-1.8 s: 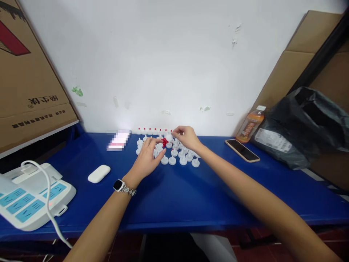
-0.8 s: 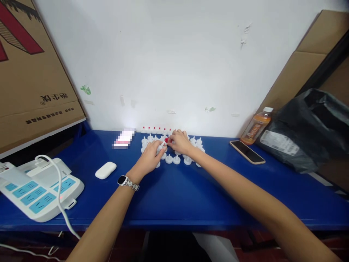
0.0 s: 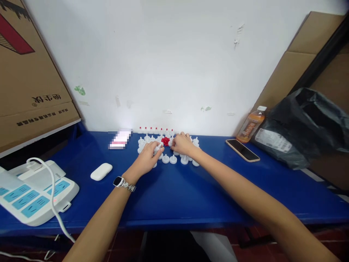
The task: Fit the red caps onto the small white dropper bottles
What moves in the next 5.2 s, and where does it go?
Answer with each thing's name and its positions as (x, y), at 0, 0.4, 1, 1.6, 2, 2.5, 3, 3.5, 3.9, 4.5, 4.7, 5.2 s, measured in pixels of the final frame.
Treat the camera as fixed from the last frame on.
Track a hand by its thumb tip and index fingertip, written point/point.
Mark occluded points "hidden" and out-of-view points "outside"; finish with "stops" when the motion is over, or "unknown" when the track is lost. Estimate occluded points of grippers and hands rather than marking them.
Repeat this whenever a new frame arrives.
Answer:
white dropper bottle: (159, 148) (161, 148) (166, 149) (167, 147) (174, 128) (174, 130) (181, 132) (180, 131) (178, 132) hidden hidden hidden
small red cap: (171, 146) (170, 139) (169, 144) (169, 143) (178, 124) (177, 126) (181, 128) (180, 127) (177, 129) hidden hidden hidden
left hand: (163, 149)/(163, 148) (167, 150)/(165, 147) (170, 153)/(169, 153) (170, 151)/(171, 149) (170, 138)/(169, 129) (166, 129)/(167, 131) (167, 131)/(167, 133) (168, 130)/(168, 132) (168, 129)/(169, 131) (165, 129)/(166, 131) (158, 131)/(161, 130) (160, 131)/(165, 130)
right hand: (172, 147)/(174, 148) (170, 138)/(171, 139) (169, 143)/(169, 145) (168, 142)/(171, 143) (177, 124)/(178, 126) (177, 126)/(176, 128) (183, 129)/(181, 130) (181, 129)/(179, 130) (178, 132)/(176, 129) (176, 133)/(175, 135) (173, 132)/(175, 137) (178, 130)/(176, 133)

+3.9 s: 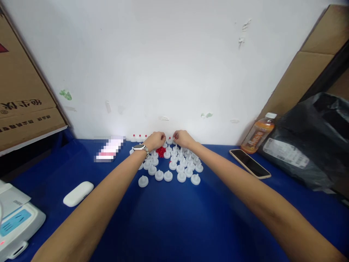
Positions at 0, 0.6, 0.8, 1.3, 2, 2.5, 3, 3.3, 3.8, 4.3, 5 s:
white dropper bottle: hidden hidden hidden (159, 175) (151, 166) (154, 162) (156, 165) (156, 165) (156, 165) (156, 166) (160, 166)
small red cap: hidden hidden hidden hidden hidden hidden (170, 161) (170, 160) (171, 162) (160, 163) (163, 164)
left hand: (164, 138)/(165, 140) (160, 138)/(161, 140) (152, 141)/(157, 139) (154, 141)/(161, 139) (154, 168)/(156, 165) (158, 168)/(159, 164) (160, 170)/(161, 168) (160, 170)/(162, 168) (160, 170)/(161, 168) (161, 172)/(163, 169) (162, 174)/(164, 164)
right hand: (176, 141)/(173, 138) (173, 142)/(172, 145) (170, 142)/(172, 147) (175, 140)/(173, 143) (168, 173)/(168, 175) (168, 159)/(169, 159) (170, 164)/(171, 161) (172, 163)/(171, 165) (173, 162)/(174, 165) (159, 164)/(161, 165) (161, 163)/(164, 166)

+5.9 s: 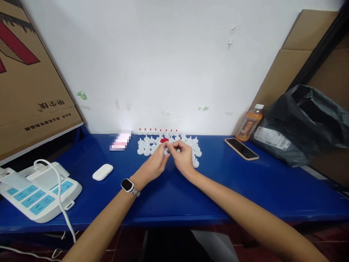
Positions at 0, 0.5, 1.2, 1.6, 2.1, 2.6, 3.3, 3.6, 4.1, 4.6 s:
white dropper bottle: (166, 150) (183, 125) (182, 132) stops
small red cap: (167, 145) (186, 123) (181, 129) stops
white dropper bottle: hidden hidden hidden hidden hidden hidden (164, 145) (157, 142) stops
left hand: (170, 155)/(171, 143) (175, 145)/(176, 136) (176, 143)/(177, 142) (172, 144)/(173, 144) (171, 143)/(172, 144) (168, 144)/(169, 144) (170, 145)/(170, 139) (159, 142)/(158, 145) (161, 143)/(159, 147) (163, 143)/(162, 143)
right hand: (169, 143)/(169, 149) (186, 123)/(188, 126) (183, 131)/(181, 131) (182, 131)/(180, 129) (189, 131)/(186, 131) (191, 131)/(191, 131) (167, 139)/(167, 142) (166, 144)/(166, 143) (163, 146)/(166, 145) (168, 140)/(169, 141)

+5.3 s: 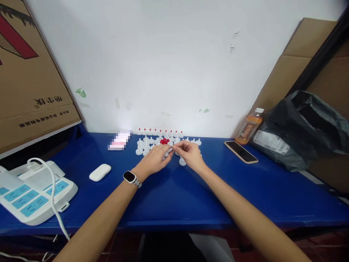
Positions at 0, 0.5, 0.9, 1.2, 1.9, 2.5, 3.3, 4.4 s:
white dropper bottle: (168, 151) (170, 152) (169, 152) (170, 150) (169, 150) (187, 130) (187, 136) (187, 136)
small red cap: (173, 147) (173, 148) (173, 148) (173, 145) (172, 145) (190, 127) (188, 132) (188, 132)
white dropper bottle: hidden hidden hidden hidden hidden hidden (166, 153) (164, 146)
left hand: (172, 154)/(171, 156) (173, 154)/(171, 156) (174, 154)/(172, 153) (175, 153)/(175, 150) (175, 153)/(176, 144) (172, 157)/(167, 153) (169, 152)/(169, 153) (168, 149)/(167, 149)
right hand: (172, 148)/(174, 148) (173, 150)/(173, 150) (172, 148)/(174, 149) (173, 144)/(174, 147) (173, 145)/(173, 149) (191, 128)/(190, 129) (171, 153)/(170, 151) (173, 145)/(173, 146)

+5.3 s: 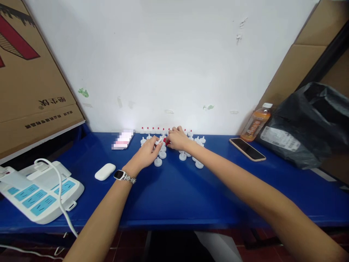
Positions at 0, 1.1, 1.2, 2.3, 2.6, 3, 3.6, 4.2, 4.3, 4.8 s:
white dropper bottle: (160, 140) (171, 147) (171, 147) (175, 147) (178, 146) (198, 129) (195, 133) stops
small red cap: (167, 140) (176, 142) (175, 143) (176, 141) (180, 142) (203, 126) (196, 128) (195, 127) (195, 127) (196, 130)
left hand: (162, 143)/(161, 144) (174, 149)/(173, 150) (175, 150)/(175, 149) (178, 153)/(177, 152) (181, 150)/(180, 149) (190, 146)/(188, 141) (191, 154)/(189, 153) (189, 155)/(188, 153) (188, 155)/(187, 154) (182, 149)/(181, 151)
right hand: (168, 144)/(168, 144) (176, 141)/(177, 141) (175, 142)/(178, 144) (177, 140)/(181, 148) (179, 141)/(184, 144) (201, 126)/(204, 128) (193, 131)/(194, 129) (192, 129)/(193, 128) (193, 129)/(194, 127) (188, 146)/(185, 145)

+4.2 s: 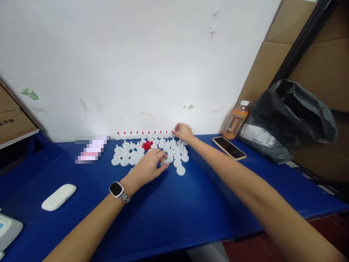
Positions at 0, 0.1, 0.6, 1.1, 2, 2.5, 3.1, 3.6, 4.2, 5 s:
white dropper bottle: (165, 162) (164, 163) (157, 158) (135, 150) (136, 156) (139, 159) (142, 161) (143, 162) (149, 159) (144, 162)
small red cap: hidden hidden hidden hidden (148, 143) (150, 145) (146, 154) (145, 154) (155, 155) (149, 160)
left hand: (168, 164)/(167, 161) (167, 164)/(166, 162) (159, 158)/(158, 159) (134, 150)/(140, 153) (143, 159)/(143, 155) (144, 162)/(142, 163) (146, 168)/(145, 160) (147, 167)/(145, 156) (155, 163)/(154, 156) (137, 171)/(132, 166)
right hand: (174, 132)/(175, 130) (174, 131)/(176, 129) (165, 153)/(162, 153) (152, 147)/(152, 147) (147, 146)/(147, 146) (147, 148)/(149, 149) (141, 156)/(146, 159) (141, 155)/(148, 160) (151, 155)/(156, 154) (138, 135)/(136, 134)

